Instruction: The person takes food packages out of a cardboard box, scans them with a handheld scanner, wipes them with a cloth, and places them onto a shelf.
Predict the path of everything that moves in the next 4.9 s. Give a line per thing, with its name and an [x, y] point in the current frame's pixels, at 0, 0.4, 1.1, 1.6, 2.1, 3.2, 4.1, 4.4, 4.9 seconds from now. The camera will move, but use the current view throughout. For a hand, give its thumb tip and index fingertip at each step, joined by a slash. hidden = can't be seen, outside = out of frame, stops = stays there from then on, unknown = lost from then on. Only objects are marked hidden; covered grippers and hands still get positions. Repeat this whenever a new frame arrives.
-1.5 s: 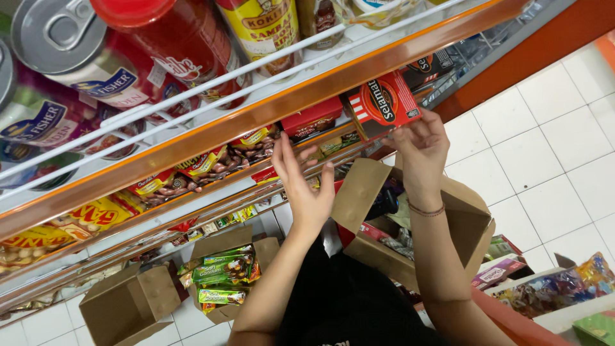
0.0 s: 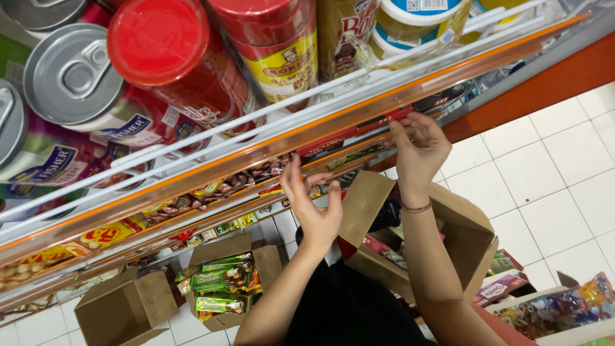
red Selamat double chocolate wafer box: [384, 118] [385, 120] [349, 121] stops
pink Tango wafer box: hidden hidden [450, 242] [450, 242] [450, 242] [419, 229] [505, 262] [554, 338] outside
pale green cloth: [409, 229] [409, 229] [409, 229] [409, 229] [406, 222] [394, 219] [446, 230] [500, 289] [482, 300]
left hand: [332, 183]/[296, 155] [334, 184]/[297, 155] [370, 214]/[354, 185] [399, 237]/[405, 228] [394, 234]/[403, 218] [383, 213]/[389, 212] [437, 245]/[443, 237] [484, 336]/[505, 314] [448, 329]/[478, 324]
right hand: [393, 122]/[403, 114] [394, 122]/[404, 114] [423, 167]/[434, 161] [467, 249]/[475, 249] [442, 252]/[446, 251] [411, 238]/[425, 238] [434, 274]/[465, 251] [480, 315]/[495, 263] [529, 331]/[517, 264]

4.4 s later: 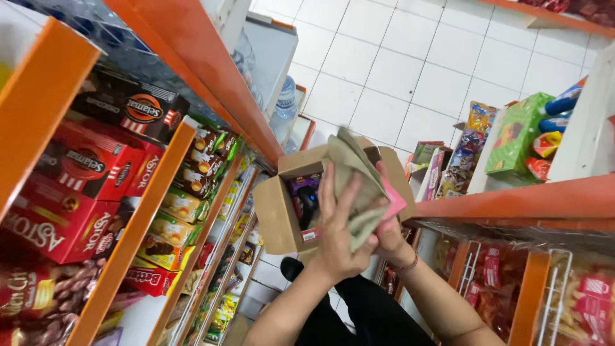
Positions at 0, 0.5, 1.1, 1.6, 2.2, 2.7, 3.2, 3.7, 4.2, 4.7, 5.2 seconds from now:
pink Tango wafer box: [390, 197] [368, 197] [340, 192] [328, 181] [345, 212] [364, 220] [408, 213] [416, 203] [416, 203] [396, 249] [362, 251]
pale green cloth: [357, 187] [363, 200] [284, 210] [354, 219] [364, 182] [360, 184] [329, 188] [328, 202] stops
checkered cloth: [359, 213] [359, 213] [359, 213] [359, 213] [359, 213] [359, 213] [359, 213] [364, 201] [366, 192] [377, 201] [332, 218]
left hand: [382, 237]/[385, 202] [367, 253]/[376, 229] [315, 253]/[288, 218] [358, 254]/[368, 220] [343, 181]/[349, 146] [358, 203]/[381, 187] [336, 182]/[332, 174] [363, 207]/[361, 183] [364, 194]/[361, 186] [398, 251]/[382, 195] [349, 239]/[331, 201]
right hand: [383, 217]/[376, 164] [401, 202]/[370, 154] [422, 156]/[390, 119] [374, 166]/[339, 162] [387, 191]/[357, 171] [391, 194]/[360, 185] [440, 214]/[415, 206] [449, 214]/[432, 206] [442, 217]/[425, 209] [402, 222]/[382, 212] [382, 228]/[355, 223]

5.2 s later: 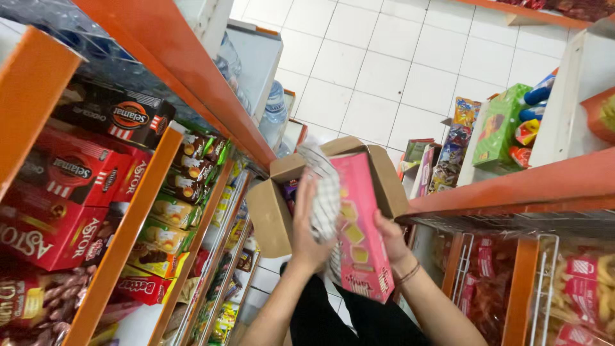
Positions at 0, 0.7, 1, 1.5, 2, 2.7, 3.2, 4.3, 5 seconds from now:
pink Tango wafer box: [357, 226] [380, 160] [360, 172] [356, 159] [359, 164] [399, 224] [390, 212] [365, 192] [379, 187]
checkered cloth: [324, 197] [324, 249] [307, 234] [358, 228] [357, 211] [355, 180] [346, 196] stops
black handheld barcode scanner: [301, 197] [301, 197] [301, 197] [301, 197] [301, 197] [301, 197] [301, 197] [327, 198] [322, 182]
left hand: [344, 217]/[321, 176] [304, 230]/[297, 204] [325, 237]/[314, 214] [361, 282]/[390, 242] [377, 246]/[378, 211] [358, 160]/[355, 158] [329, 196]/[314, 185] [329, 211]/[321, 194] [321, 201]/[314, 183]
right hand: [378, 206]/[349, 204] [418, 163]/[383, 138] [376, 184]/[369, 149] [380, 177]/[351, 164] [379, 184]/[346, 182] [418, 222]/[396, 218] [400, 212]/[391, 206] [365, 197]/[364, 175] [383, 189]/[382, 173]

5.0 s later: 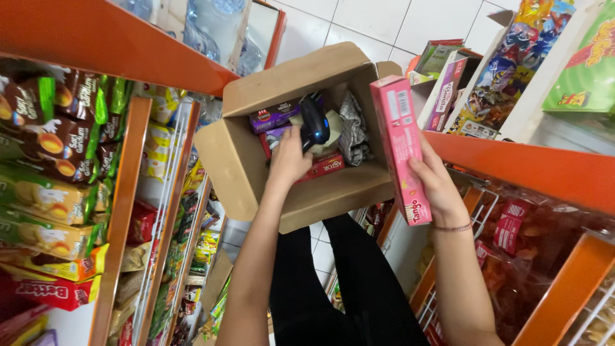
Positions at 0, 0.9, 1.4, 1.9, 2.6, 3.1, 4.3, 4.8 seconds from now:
pink Tango wafer box: [402, 151] [378, 186] [122, 249] outside outside outside outside hidden
left hand: [309, 153]/[299, 125] [356, 205]/[338, 166] [69, 310]/[14, 264] outside outside outside [233, 173]/[230, 158] [281, 127]/[268, 125]
right hand: [408, 158]/[408, 127] [424, 176]/[390, 156] outside/[233, 247] [90, 157]/[71, 119] outside outside [301, 94]/[312, 81] [351, 114]/[357, 109]

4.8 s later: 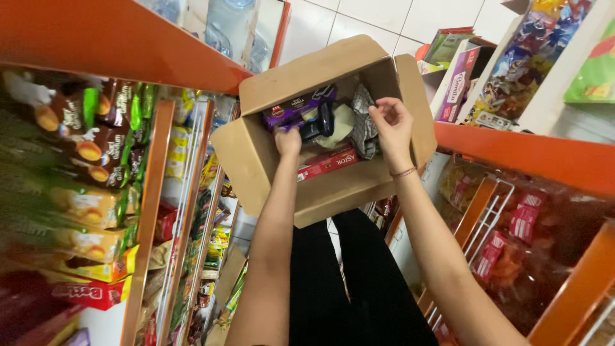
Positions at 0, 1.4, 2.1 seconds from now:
black handheld barcode scanner: [318, 123] [318, 123] [308, 101]
purple Selamat black vanilla wafer box: [299, 109] [402, 128] [428, 128]
left hand: [296, 122]/[282, 120] [321, 155]/[325, 139] [332, 119]/[332, 112]
right hand: [371, 108]/[378, 102] [411, 129]/[383, 105] [439, 133]/[413, 106]

